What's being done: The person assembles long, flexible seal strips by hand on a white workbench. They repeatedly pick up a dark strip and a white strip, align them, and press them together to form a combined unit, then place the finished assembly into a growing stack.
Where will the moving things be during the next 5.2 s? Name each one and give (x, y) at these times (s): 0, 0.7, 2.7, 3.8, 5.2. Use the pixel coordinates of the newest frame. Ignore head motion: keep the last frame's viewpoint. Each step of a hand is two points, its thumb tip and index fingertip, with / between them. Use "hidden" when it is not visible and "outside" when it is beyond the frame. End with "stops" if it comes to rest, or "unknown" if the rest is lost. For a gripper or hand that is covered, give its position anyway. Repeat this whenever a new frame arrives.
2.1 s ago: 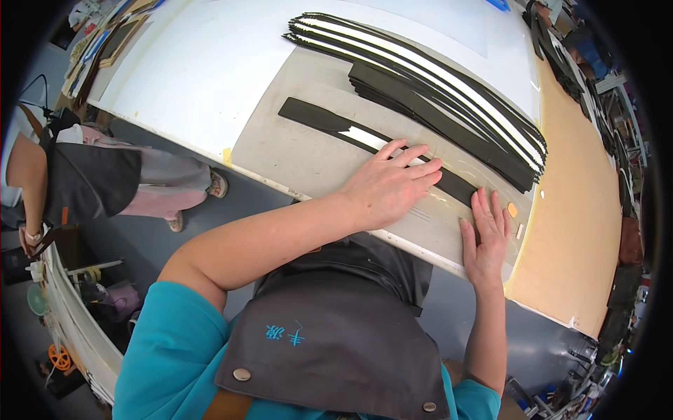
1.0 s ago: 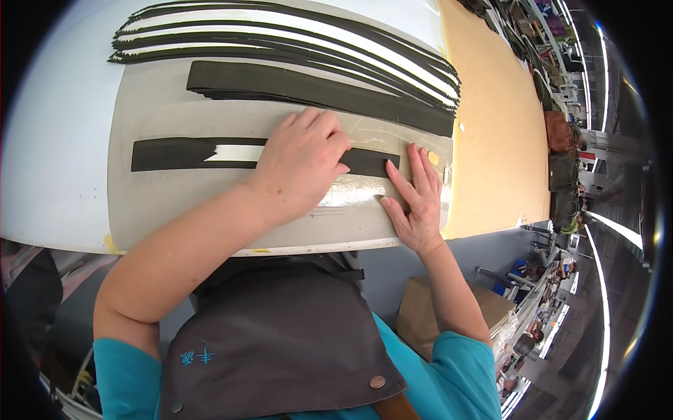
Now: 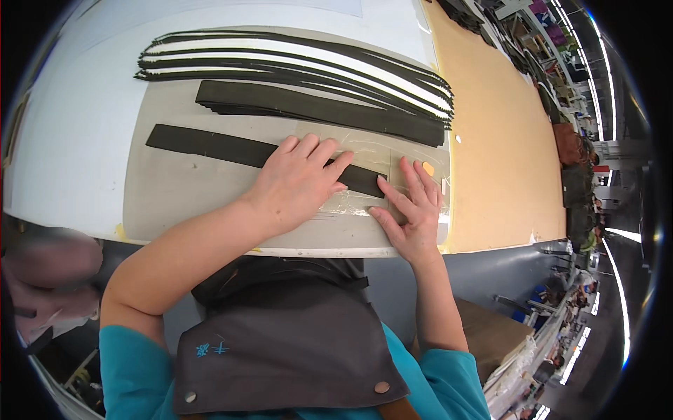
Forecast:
small orange chalk piece: (428, 168) (428, 168) (428, 168) (426, 166) (355, 156)
left hand: (338, 186)/(348, 159) (339, 180)/(351, 159) (307, 195)/(325, 171) (312, 197)/(323, 172) (319, 197)/(326, 174)
right hand: (374, 210)/(381, 181) (373, 201)/(382, 176) (384, 201)/(386, 175) (423, 172)/(429, 169) (357, 147)/(362, 150)

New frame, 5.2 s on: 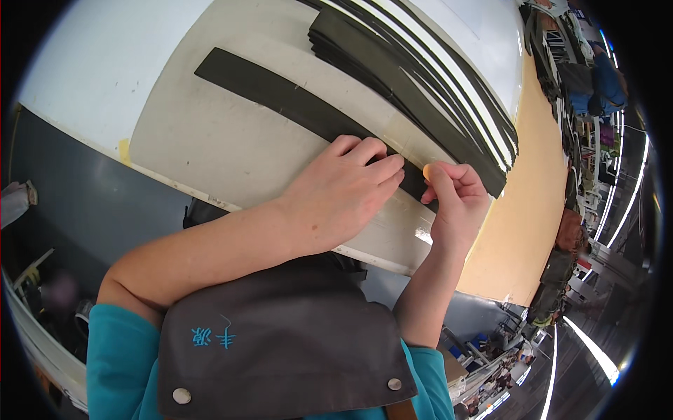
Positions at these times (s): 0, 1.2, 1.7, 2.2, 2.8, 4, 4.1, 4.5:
dark strip with folded square ends: (336, 124) (334, 121) (331, 121) (336, 123) (337, 141) (419, 91) stops
pointed dark strip with white lining: hidden hidden hidden hidden hidden (418, 47) (416, 40) (410, 35)
small orange chalk piece: (427, 171) (417, 178) (400, 187) (446, 203) hidden (455, 225) stops
left hand: (375, 195)/(392, 175) (376, 191)/(394, 173) (369, 189)/(393, 173) (372, 191)/(397, 176) (227, 105)/(228, 79) (367, 22)/(376, 2) (368, 24)/(378, 2) (372, 22)/outside
right hand: (432, 164)/(434, 168) (424, 170)/(425, 172) (403, 180)/(406, 181) (450, 202)/(450, 204) (423, 197)/(437, 185) (502, 181)/(503, 175) (501, 179)/(501, 173) (492, 171)/(491, 165)

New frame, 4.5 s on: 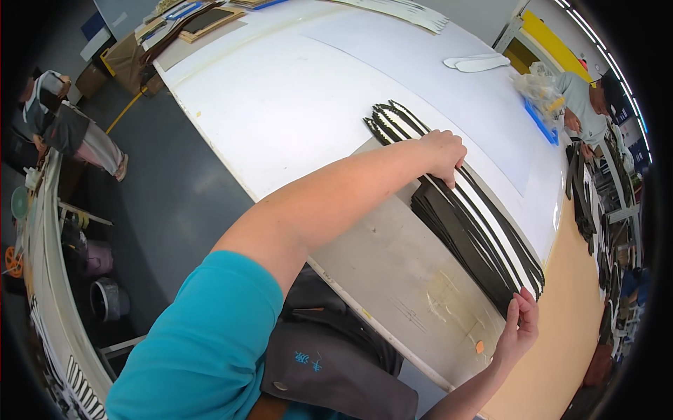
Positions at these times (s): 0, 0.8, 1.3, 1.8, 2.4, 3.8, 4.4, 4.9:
pointed dark strip with white lining: (471, 199) (489, 168) (499, 202) (434, 236) (406, 247) (443, 244) (441, 249) (435, 254)
left hand: (449, 187)/(454, 166) (492, 202)/(492, 201) (498, 244)/(499, 239) (427, 254)/(429, 255) (376, 249)/(383, 239) (369, 241)/(384, 228) (351, 234)/(368, 215) (348, 237)/(365, 216)
right hand: (514, 303)/(514, 298) (475, 264)/(482, 248) (477, 245)/(487, 228) (497, 260)/(490, 231) (477, 256)/(475, 230) (534, 247)/(534, 230) (541, 261)/(543, 241) (538, 257)/(539, 238)

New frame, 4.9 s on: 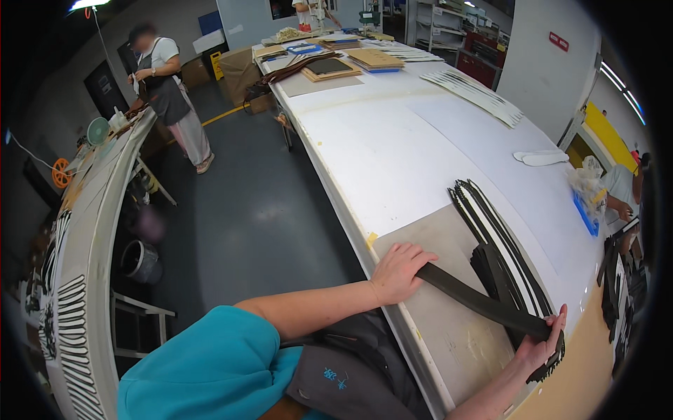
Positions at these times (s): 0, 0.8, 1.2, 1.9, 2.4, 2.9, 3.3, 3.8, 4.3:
pointed dark strip with white lining: (478, 302) (485, 299) (485, 306) (482, 311) (481, 311) (478, 313) (475, 315) (480, 320) (483, 303)
left hand: (415, 273)/(434, 258) (428, 276)/(431, 270) (426, 280)/(434, 273) (426, 282)/(433, 274) (429, 281)/(436, 276) (426, 284)/(435, 276) (426, 285)/(436, 276) (437, 294)/(441, 280) (439, 288)/(431, 283)
right hand: (561, 318)/(564, 305) (576, 319)/(579, 314) (581, 326)/(581, 326) (577, 331)/(582, 329) (578, 328)/(583, 324) (575, 329)/(576, 332) (576, 326)/(571, 340) (577, 337)/(580, 331) (574, 371)/(581, 364)

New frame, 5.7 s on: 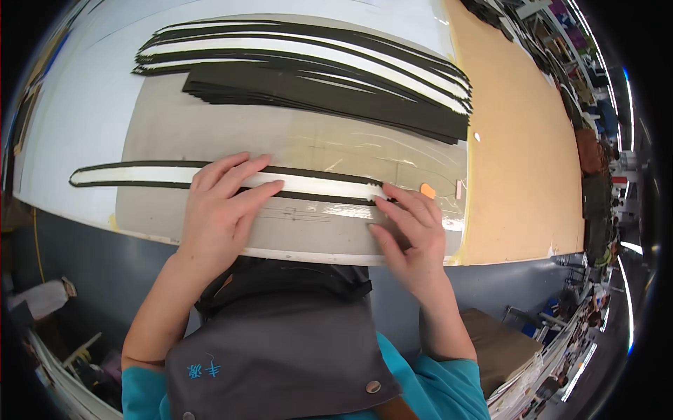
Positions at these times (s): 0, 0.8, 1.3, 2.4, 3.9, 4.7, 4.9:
pointed dark strip with white lining: (229, 176) (296, 164) (326, 165) (312, 166) (269, 153) (261, 155) (258, 154)
left hand: (255, 201)/(275, 186) (303, 183)/(328, 171) (330, 181)/(352, 172) (355, 192)/(381, 178) (369, 186)/(390, 179) (365, 184)/(377, 167) (368, 181)/(379, 161)
right hand: (380, 228)/(383, 201) (408, 237)/(416, 211) (421, 228)/(441, 198) (430, 220)/(442, 197) (405, 181)/(405, 182) (391, 202)/(397, 164) (388, 199)/(391, 162)

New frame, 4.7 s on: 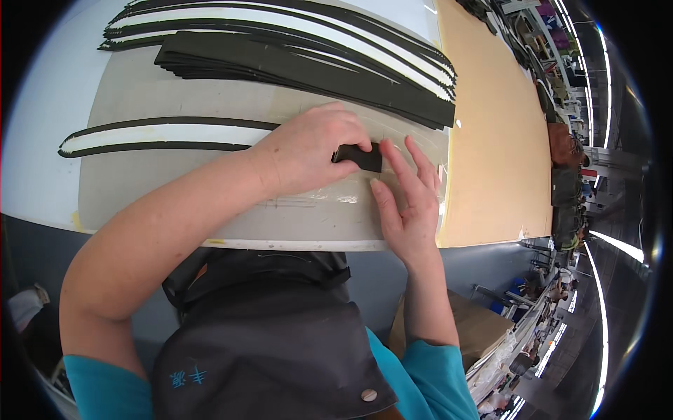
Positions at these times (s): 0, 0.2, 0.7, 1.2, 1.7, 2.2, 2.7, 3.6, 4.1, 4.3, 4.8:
pointed dark strip with white lining: (237, 134) (234, 133) (227, 135) (223, 134) (220, 134) (231, 126) (237, 135) (227, 135) (225, 133) (231, 132) (214, 118)
left hand: (349, 167)/(361, 150) (353, 164)/(365, 144) (315, 161)/(327, 150) (309, 164)/(325, 149) (291, 173)/(306, 150) (312, 149)/(328, 128) (294, 162)/(319, 140) (272, 171)/(296, 148) (267, 176)/(300, 145) (272, 173)/(301, 144) (298, 171)/(315, 148)
right hand: (374, 186)/(383, 148) (371, 183)/(377, 145) (367, 183)/(366, 155) (339, 192)/(339, 150) (375, 189)/(373, 158) (381, 164)/(387, 147) (361, 194)/(370, 162) (364, 195)/(372, 163) (369, 194)/(375, 163) (397, 187)/(404, 169) (425, 191)/(430, 189)

